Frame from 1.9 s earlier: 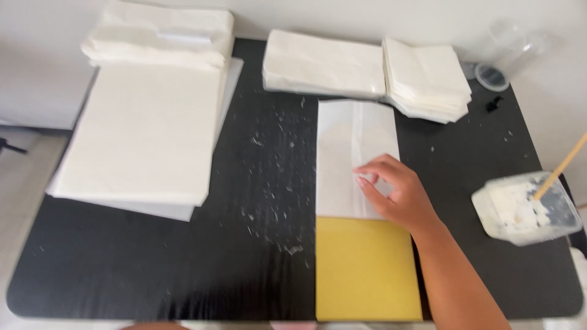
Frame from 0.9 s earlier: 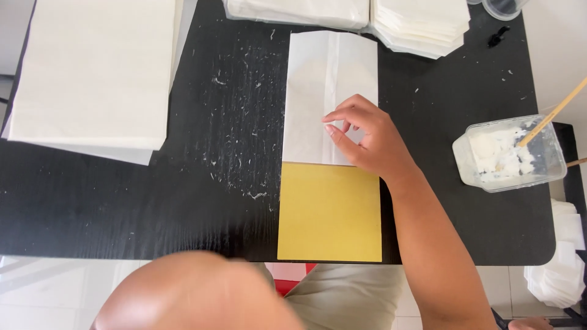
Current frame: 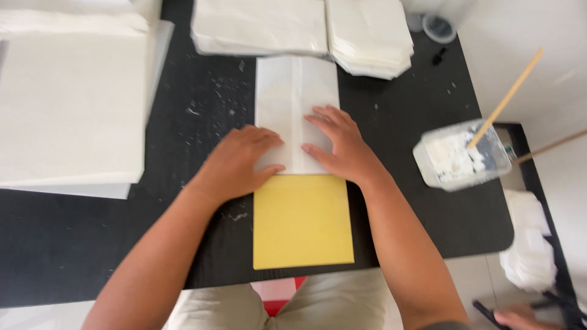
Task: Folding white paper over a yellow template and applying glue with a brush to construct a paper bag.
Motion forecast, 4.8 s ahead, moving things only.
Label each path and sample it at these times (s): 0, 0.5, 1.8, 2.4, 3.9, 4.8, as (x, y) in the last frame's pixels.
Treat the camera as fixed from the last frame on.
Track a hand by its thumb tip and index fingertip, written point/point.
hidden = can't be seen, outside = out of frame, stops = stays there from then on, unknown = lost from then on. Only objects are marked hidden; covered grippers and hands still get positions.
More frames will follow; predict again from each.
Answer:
left hand: (277, 166)/(281, 145) (274, 162)/(275, 138) (281, 121)/(271, 96) (322, 149)/(322, 107) (150, 285)/(151, 291) (232, 206)/(238, 179)
right hand: (306, 149)/(306, 119) (316, 141)/(313, 118) (301, 138)/(300, 112) (304, 138)/(302, 116) (309, 129)/(312, 98) (303, 123)/(304, 100)

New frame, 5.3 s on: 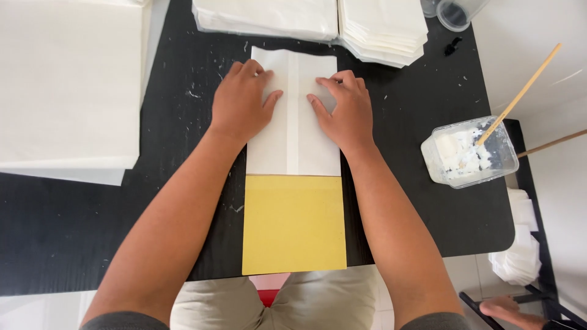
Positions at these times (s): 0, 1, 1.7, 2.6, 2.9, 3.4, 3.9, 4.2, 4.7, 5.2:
white paper bag: (293, 112) (293, 116) (292, 120) (302, 128) (304, 132) (305, 133) (301, 125) stops
yellow card template: (294, 224) (294, 224) (294, 224) (283, 224) (285, 225) (282, 224) (276, 225) stops
left hand: (279, 92)/(270, 76) (275, 91)/(270, 82) (280, 119)/(292, 106) (305, 120)/(305, 117) (309, 114)/(305, 111) (309, 122)/(306, 119) (309, 130)/(313, 101) (299, 138)/(300, 109) (296, 148)/(297, 134) (290, 154)/(295, 138)
right hand: (311, 96)/(317, 83) (316, 92)/(322, 83) (324, 109)/(314, 97) (312, 101)/(325, 82) (311, 104)/(326, 81) (311, 105)/(324, 82) (322, 98)/(327, 81) (322, 98)/(325, 82) (322, 99)/(324, 82) (300, 113)/(310, 85)

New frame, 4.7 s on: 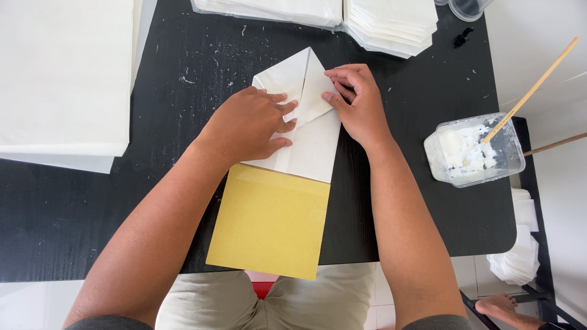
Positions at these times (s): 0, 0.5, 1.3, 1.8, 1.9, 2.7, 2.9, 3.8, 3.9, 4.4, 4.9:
yellow card template: (270, 220) (270, 220) (280, 222) (294, 231) stops
left hand: (293, 142)/(295, 127) (287, 147)/(293, 131) (278, 107)/(284, 112) (310, 134)/(312, 68) (310, 138)/(313, 69) (308, 141)/(311, 67) (308, 142)/(307, 70) (292, 80)/(293, 88) (288, 78)/(286, 85) (154, 211)/(147, 212) (159, 307)/(146, 319)
right hand: (322, 91)/(325, 73) (299, 105)/(309, 75) (286, 132)/(307, 62) (307, 122)/(320, 57) (312, 106)/(328, 56) (362, 71)/(371, 50) (360, 72)/(367, 51) (316, 97)/(319, 62) (316, 98)/(319, 63) (317, 100)/(317, 70) (314, 99)/(312, 74)

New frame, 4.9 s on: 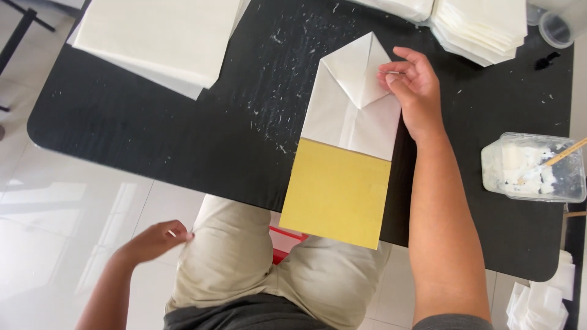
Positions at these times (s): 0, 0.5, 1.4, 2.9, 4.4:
left hand: (192, 236)/(178, 243) (241, 234)/(239, 241) (369, 122)/(394, 49) (361, 126)/(376, 83) (357, 103)/(366, 93)
right hand: (389, 77)/(393, 54) (355, 107)/(378, 59) (390, 86)/(412, 53) (368, 94)/(407, 55) (366, 102)/(361, 100)

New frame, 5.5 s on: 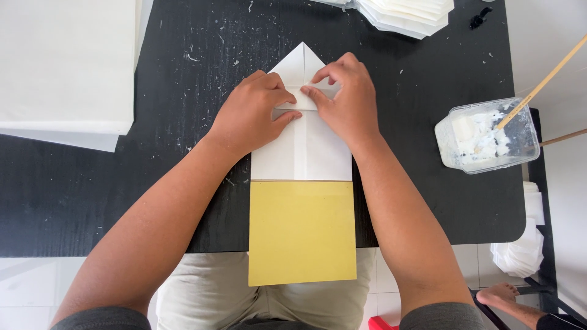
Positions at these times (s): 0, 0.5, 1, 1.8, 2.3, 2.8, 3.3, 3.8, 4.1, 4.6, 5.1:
white paper bag: (302, 117) (302, 120) (315, 103) (321, 104) (319, 96) (323, 98) (312, 121) (295, 140) (302, 134) (316, 124) (318, 124)
yellow card template: (303, 232) (295, 238) (310, 237) (336, 227) (334, 218) (334, 219) (338, 238) (330, 249) (334, 246) (339, 240) (337, 239)
left hand: (296, 115)/(293, 104) (295, 109)/(296, 101) (316, 85)/(304, 41) (317, 86)/(312, 56) (315, 82)/(307, 57) (322, 88)/(313, 58) (312, 71)/(311, 75) (306, 82)/(304, 83) (313, 84)/(302, 81) (304, 70)/(308, 77) (297, 65)/(314, 61)
right hand: (303, 89)/(314, 87) (303, 92)/(338, 78) (328, 72)/(357, 64) (326, 75)/(357, 44) (332, 83)/(360, 22) (341, 78)/(357, 28) (313, 90)/(331, 50) (289, 111)/(302, 70) (298, 103)/(312, 73) (314, 91)/(329, 63) (317, 90)/(333, 61)

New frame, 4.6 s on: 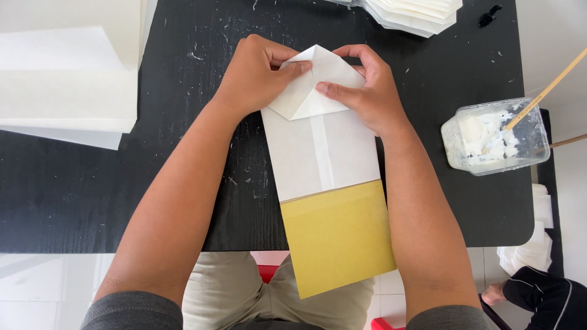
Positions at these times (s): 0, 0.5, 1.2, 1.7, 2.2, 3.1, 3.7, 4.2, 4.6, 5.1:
white paper bag: (318, 121) (320, 121) (320, 124) (323, 119) (322, 117) (321, 118) (313, 107) (315, 112) (303, 109) (303, 109)
yellow card template: (338, 237) (337, 236) (336, 237) (332, 231) (327, 229) (329, 231) (323, 218) (324, 216) (325, 234) (325, 234)
stack of folded white paper bags: (413, 13) (413, 13) (413, 13) (413, 13) (413, 13) outside outside outside (387, 55) (526, 203)
left hand: (307, 66)/(312, 74) (300, 61)/(317, 58) (309, 67)/(332, 69) (321, 75)/(334, 50) (326, 74)/(306, 27) (322, 84)/(317, 53) (315, 74)/(310, 48) (322, 74)/(311, 64) (380, 102)/(389, 68) (426, 242)/(450, 208)
right hand: (317, 88)/(333, 59) (320, 86)/(336, 57) (316, 85)/(334, 59) (328, 77)/(345, 50) (342, 69)/(348, 46) (406, 25)/outside (410, 29)/(408, 12) (415, 20)/outside (387, 88)/(388, 93) (490, 282)/(553, 246)

